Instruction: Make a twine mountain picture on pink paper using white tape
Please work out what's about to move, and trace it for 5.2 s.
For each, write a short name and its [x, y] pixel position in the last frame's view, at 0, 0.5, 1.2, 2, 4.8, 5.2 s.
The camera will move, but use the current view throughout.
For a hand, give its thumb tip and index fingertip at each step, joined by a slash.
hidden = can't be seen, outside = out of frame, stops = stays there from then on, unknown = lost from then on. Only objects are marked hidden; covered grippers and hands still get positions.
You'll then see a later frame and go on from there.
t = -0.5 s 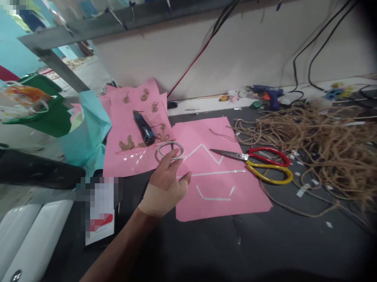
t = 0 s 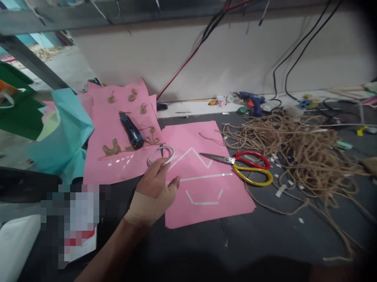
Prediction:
scissors with red and yellow handles: [240, 164] [240, 164] [271, 180] [276, 181] stops
left hand: [174, 176]/[174, 162] [174, 176]/[175, 166] [170, 174]/[167, 164] [173, 176]/[164, 162] [172, 176]/[166, 163] [174, 177]/[167, 165]

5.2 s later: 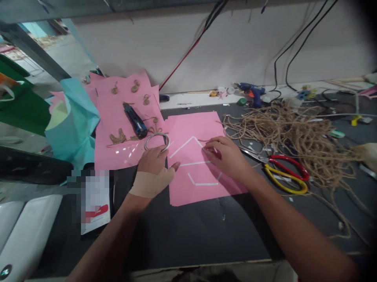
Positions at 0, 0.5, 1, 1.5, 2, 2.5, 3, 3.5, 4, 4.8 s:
left hand: [177, 163]/[170, 153] [181, 166]/[172, 156] [174, 165]/[171, 152] [168, 167]/[170, 152] [178, 170]/[171, 167] [211, 205]/[192, 195] [210, 206]/[191, 196] stops
right hand: [207, 151]/[204, 148] [203, 161]/[199, 147] [181, 152]/[179, 154] [174, 154]/[169, 157] [173, 157]/[173, 161] [172, 156]/[169, 157] stops

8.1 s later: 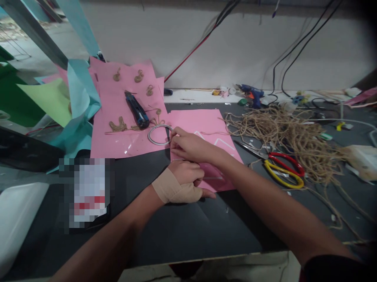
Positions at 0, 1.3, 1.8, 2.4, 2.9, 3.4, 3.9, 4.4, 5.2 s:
white tape backing strip: [170, 132] [268, 63] hidden hidden hidden hidden hidden hidden hidden
right hand: [174, 149]/[174, 150] [260, 53]/[255, 62] unknown

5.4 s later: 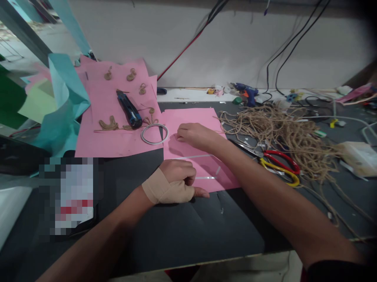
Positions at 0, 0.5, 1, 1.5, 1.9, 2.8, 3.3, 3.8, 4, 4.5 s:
white tape backing strip: hidden hidden hidden [178, 135] [193, 116] hidden hidden hidden hidden hidden
left hand: [212, 198]/[187, 186] [211, 198]/[187, 186] [212, 198]/[186, 186] [211, 198]/[186, 186] [212, 198]/[187, 187] [210, 198]/[188, 186] [209, 186]/[194, 175] [203, 174]/[197, 160] stops
right hand: [178, 138]/[179, 139] [179, 138]/[181, 140] [178, 137]/[179, 139] [178, 137]/[179, 138] [195, 116]/[194, 116] unknown

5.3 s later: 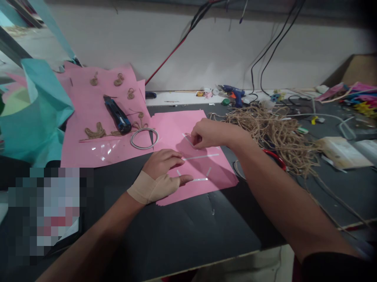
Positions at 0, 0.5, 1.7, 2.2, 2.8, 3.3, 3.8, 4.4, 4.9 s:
white tape backing strip: [189, 141] [189, 141] [206, 109] hidden hidden hidden hidden hidden hidden
right hand: [200, 145]/[199, 149] [201, 144]/[200, 149] [205, 115]/[204, 113] unknown

